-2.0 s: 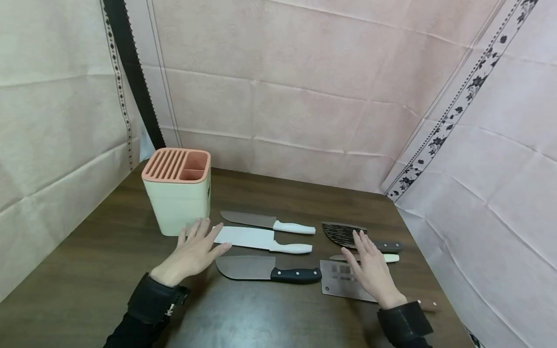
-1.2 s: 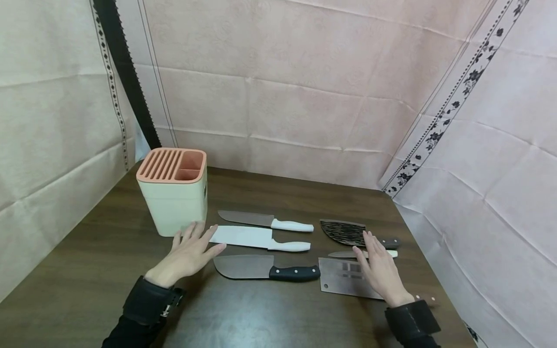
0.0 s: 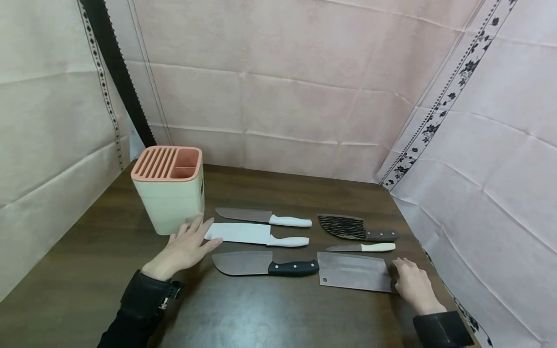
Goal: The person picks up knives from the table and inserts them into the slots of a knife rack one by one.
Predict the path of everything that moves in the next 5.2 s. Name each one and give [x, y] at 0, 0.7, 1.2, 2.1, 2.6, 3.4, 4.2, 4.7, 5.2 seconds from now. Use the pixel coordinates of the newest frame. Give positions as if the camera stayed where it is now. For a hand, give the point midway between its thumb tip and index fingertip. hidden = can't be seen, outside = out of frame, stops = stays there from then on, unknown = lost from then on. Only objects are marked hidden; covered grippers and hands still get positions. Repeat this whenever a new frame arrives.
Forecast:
cleaver with brown wooden handle: [366, 274] [365, 272] [365, 270] [365, 254] [360, 249] [351, 247] [343, 240] [344, 231] [340, 221]
right hand: [397, 271] [402, 282] [408, 284] [419, 258] [414, 238] [400, 224] [381, 200] [371, 185] [368, 176]

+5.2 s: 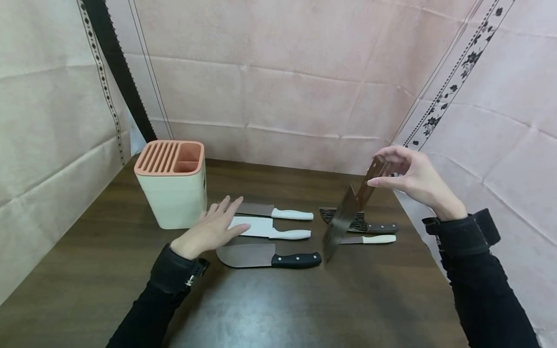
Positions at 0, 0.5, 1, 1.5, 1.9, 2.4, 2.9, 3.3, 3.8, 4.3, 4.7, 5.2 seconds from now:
cleaver with brown wooden handle: [346, 215] [342, 209] [338, 205] [328, 197] [321, 196] [314, 193] [307, 191] [301, 191] [294, 189] [291, 189] [287, 188] [282, 187]
left hand: [242, 211] [249, 210] [255, 207] unknown
right hand: [371, 170] [365, 164] [360, 159] [348, 152] [339, 147] [331, 145] [323, 143] [317, 142] [309, 140] [305, 140] [300, 141] [293, 142]

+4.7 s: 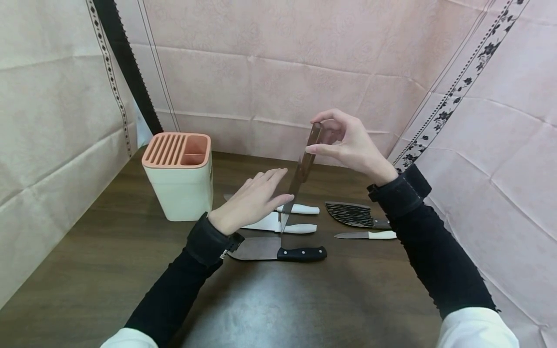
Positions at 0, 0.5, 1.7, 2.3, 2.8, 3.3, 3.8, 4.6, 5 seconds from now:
cleaver with brown wooden handle: [295, 184] [291, 183] [276, 164] [262, 148] [250, 126] [234, 100] [217, 83] [179, 78] [177, 89]
left hand: [287, 182] [297, 170] [283, 147] [267, 124] [252, 100] [234, 70] [213, 45] [172, 31] [168, 50]
right hand: [309, 136] [302, 137] [299, 141] [302, 151] [303, 155] [302, 158] stops

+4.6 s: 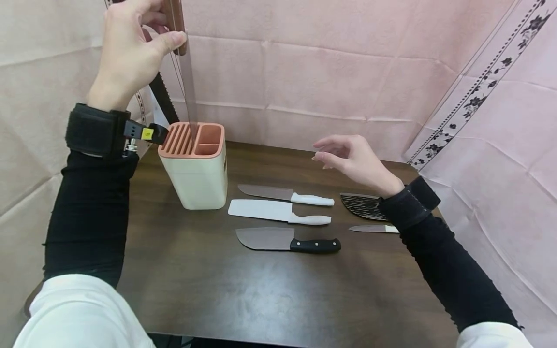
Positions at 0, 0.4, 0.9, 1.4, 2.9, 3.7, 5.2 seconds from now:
cleaver with brown wooden handle: [185, 68] [185, 80] [189, 107] [189, 117] [185, 118] [189, 118] [191, 120]
left hand: [177, 17] [174, 38] [182, 77] [185, 100] [188, 126] [190, 126] [223, 157]
right hand: [313, 152] [315, 154] [315, 157] [315, 159] [317, 163] [360, 180] [425, 237]

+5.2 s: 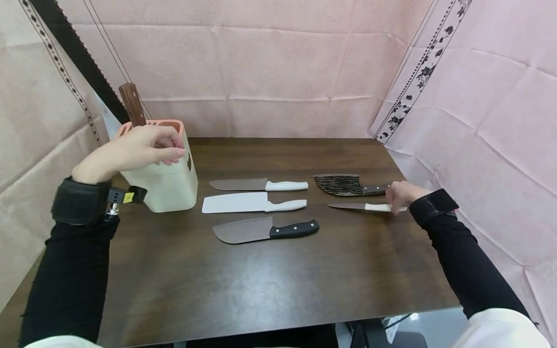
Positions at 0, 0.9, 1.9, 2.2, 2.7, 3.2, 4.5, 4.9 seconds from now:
small paring knife with cream handle: [366, 207] [345, 181] [316, 173] [306, 173] [293, 172] [285, 172] [269, 166] [243, 158]
left hand: [181, 154] [216, 168] [237, 175] [242, 175] [246, 177] [251, 177] [274, 167] [250, 150]
right hand: [394, 208] [358, 168] [325, 158] [315, 157] [300, 154] [292, 156] [275, 152] [282, 154]

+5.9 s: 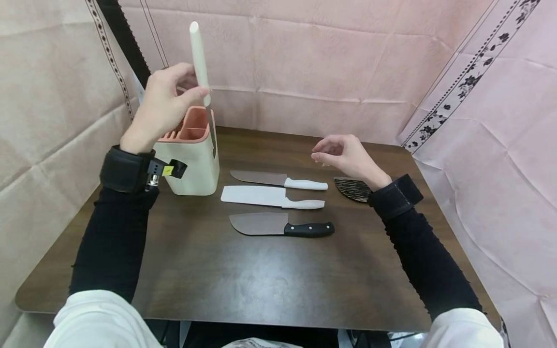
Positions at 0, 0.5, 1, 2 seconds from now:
small paring knife with cream handle: [206, 100] [167, 80] [148, 83] [162, 108]
left hand: [204, 82] [162, 60] [143, 65] [164, 117]

